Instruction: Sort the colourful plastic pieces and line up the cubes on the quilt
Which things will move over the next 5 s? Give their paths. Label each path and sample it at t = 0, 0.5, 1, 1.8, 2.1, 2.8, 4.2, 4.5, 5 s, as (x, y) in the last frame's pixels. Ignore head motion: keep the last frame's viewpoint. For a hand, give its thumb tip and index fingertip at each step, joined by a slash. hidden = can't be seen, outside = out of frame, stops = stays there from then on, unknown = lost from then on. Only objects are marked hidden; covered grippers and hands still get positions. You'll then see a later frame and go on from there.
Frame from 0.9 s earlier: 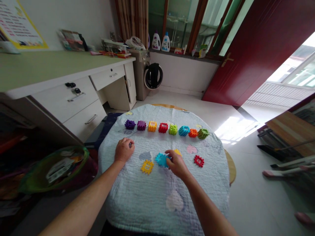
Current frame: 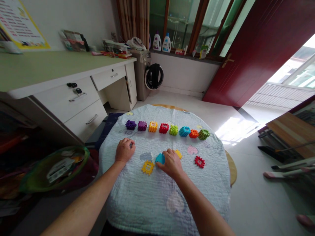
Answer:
light blue plastic pieces: (161, 159) (160, 159) (188, 128) stops
solid yellow plastic piece: (178, 155) (178, 155) (178, 155) (178, 155) (175, 154) (151, 164) (157, 159) (158, 159) (159, 155)
yellow plastic frame piece: (148, 168) (148, 168) (148, 168) (148, 168) (148, 168) (148, 168) (158, 160) (159, 160) (159, 156)
right hand: (158, 163)/(163, 158) (160, 164)/(162, 158) (190, 132)/(188, 125) (179, 155)/(177, 146) (174, 156)/(175, 151) (152, 168)/(151, 160) (155, 163)/(157, 156) (157, 162)/(159, 155) (157, 159)/(159, 152)

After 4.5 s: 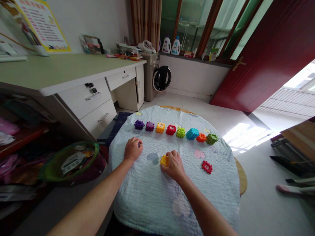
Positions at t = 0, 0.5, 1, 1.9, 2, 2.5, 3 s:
solid yellow plastic piece: (165, 161) (165, 157) (161, 124) stops
yellow plastic frame piece: (165, 162) (166, 158) (160, 126) stops
red plastic frame piece: (207, 167) (207, 167) (207, 167) (208, 166) (208, 167) (184, 158) (173, 126)
right hand: (164, 164)/(166, 157) (163, 161)/(165, 153) (160, 128)/(161, 122) (207, 172)/(206, 161) (207, 173)/(206, 163) (183, 164)/(180, 157) (173, 131)/(173, 124)

